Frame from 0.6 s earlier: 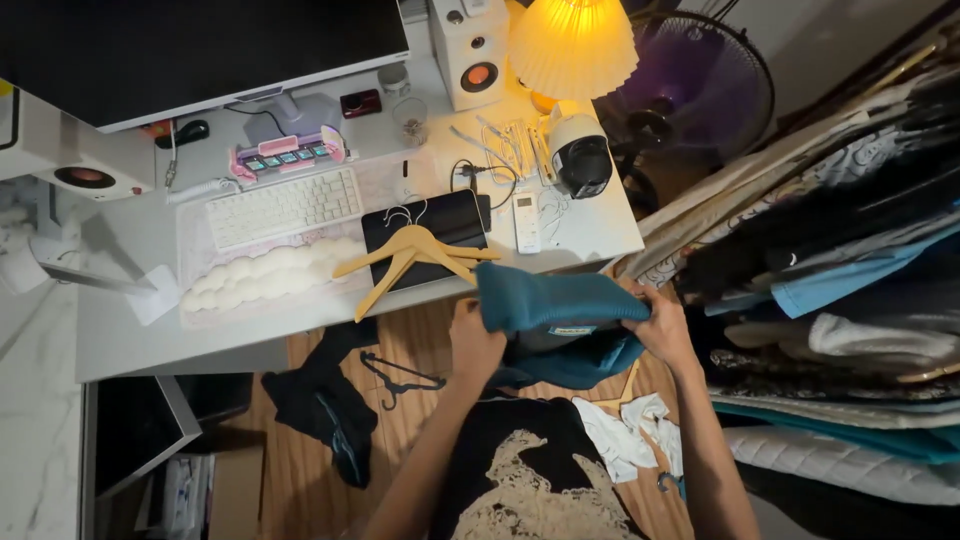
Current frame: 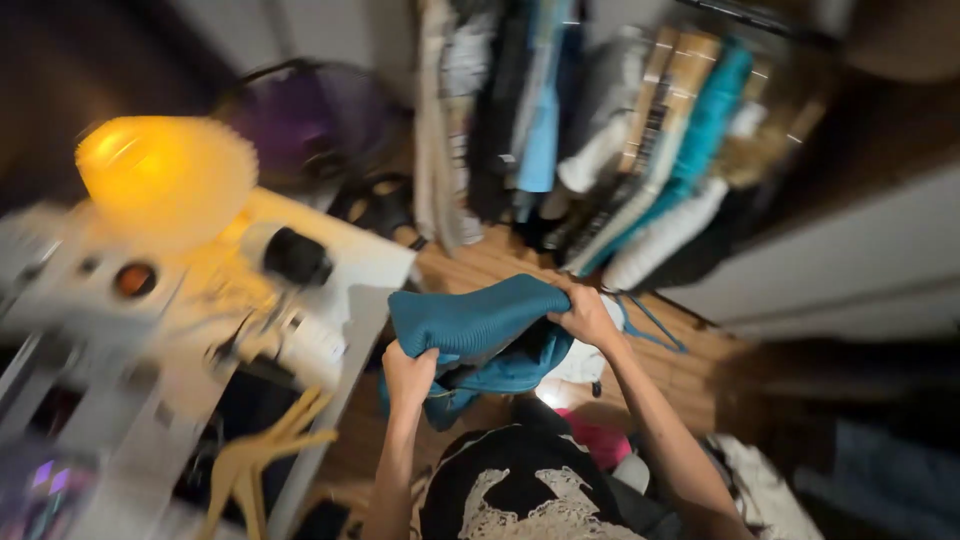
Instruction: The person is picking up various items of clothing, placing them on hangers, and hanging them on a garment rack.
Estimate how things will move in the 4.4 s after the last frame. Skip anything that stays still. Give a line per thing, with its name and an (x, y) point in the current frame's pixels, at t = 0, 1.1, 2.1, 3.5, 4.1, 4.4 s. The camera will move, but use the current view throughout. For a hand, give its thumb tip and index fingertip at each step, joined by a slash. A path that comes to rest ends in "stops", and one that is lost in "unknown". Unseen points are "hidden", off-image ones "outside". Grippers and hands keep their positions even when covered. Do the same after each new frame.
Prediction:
teal ribbed sweater: (480, 333) (603, 193) (554, 161) (553, 153) (548, 158) (549, 163)
black patterned garment on wooden hanger: (636, 150) (636, 150) (619, 125) (564, 96) stops
black garment on wooden hanger: hidden (672, 103) (656, 97) (583, 87) stops
gray-green garment on wooden hanger: hidden (656, 146) (656, 146) (639, 92) (594, 85) (591, 94)
cream garment on wooden hanger: (648, 180) (648, 180) (648, 180) (648, 180) (604, 108) (581, 122)
turquoise hoodie on wooden hanger: (698, 143) (698, 143) (698, 143) (698, 143) (698, 143) (672, 118)
left hand: (434, 347)/(429, 336) (592, 180)/(596, 178) (544, 154)/(543, 153) (544, 150)/(545, 150) (538, 158)/(543, 155) (541, 159)/(543, 158)
right hand: (552, 316)/(546, 290) (644, 173)/(650, 156) (625, 131)/(658, 115) (608, 114)/(641, 99) (580, 110)/(607, 93) (657, 120)/(703, 99)

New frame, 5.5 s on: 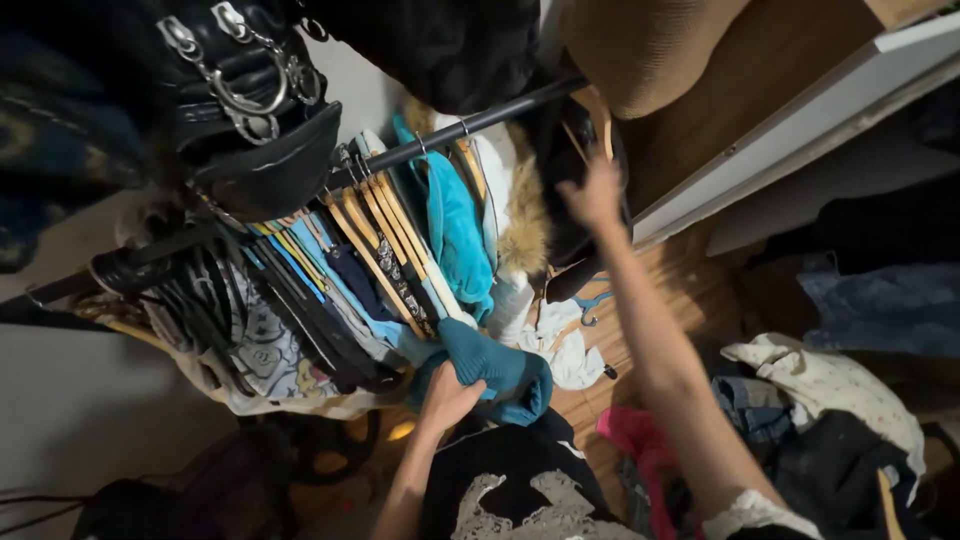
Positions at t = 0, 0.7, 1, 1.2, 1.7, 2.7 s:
teal ribbed sweater: (492, 369) (524, 358) (534, 370) (561, 376) (634, 394) (840, 480)
dark jacket on wooden hanger: (578, 187) (506, 179) (493, 198) stops
left hand: (482, 379)/(480, 363) (517, 370)/(512, 354) (531, 380)/(531, 369) (558, 380)/(561, 367) (652, 412)/(657, 397) outside
right hand: (556, 188)/(585, 146) (501, 205)/(500, 173) (523, 255)/(513, 232) (561, 308)/(555, 294) (626, 431)/(654, 404) (799, 513)/(816, 511)

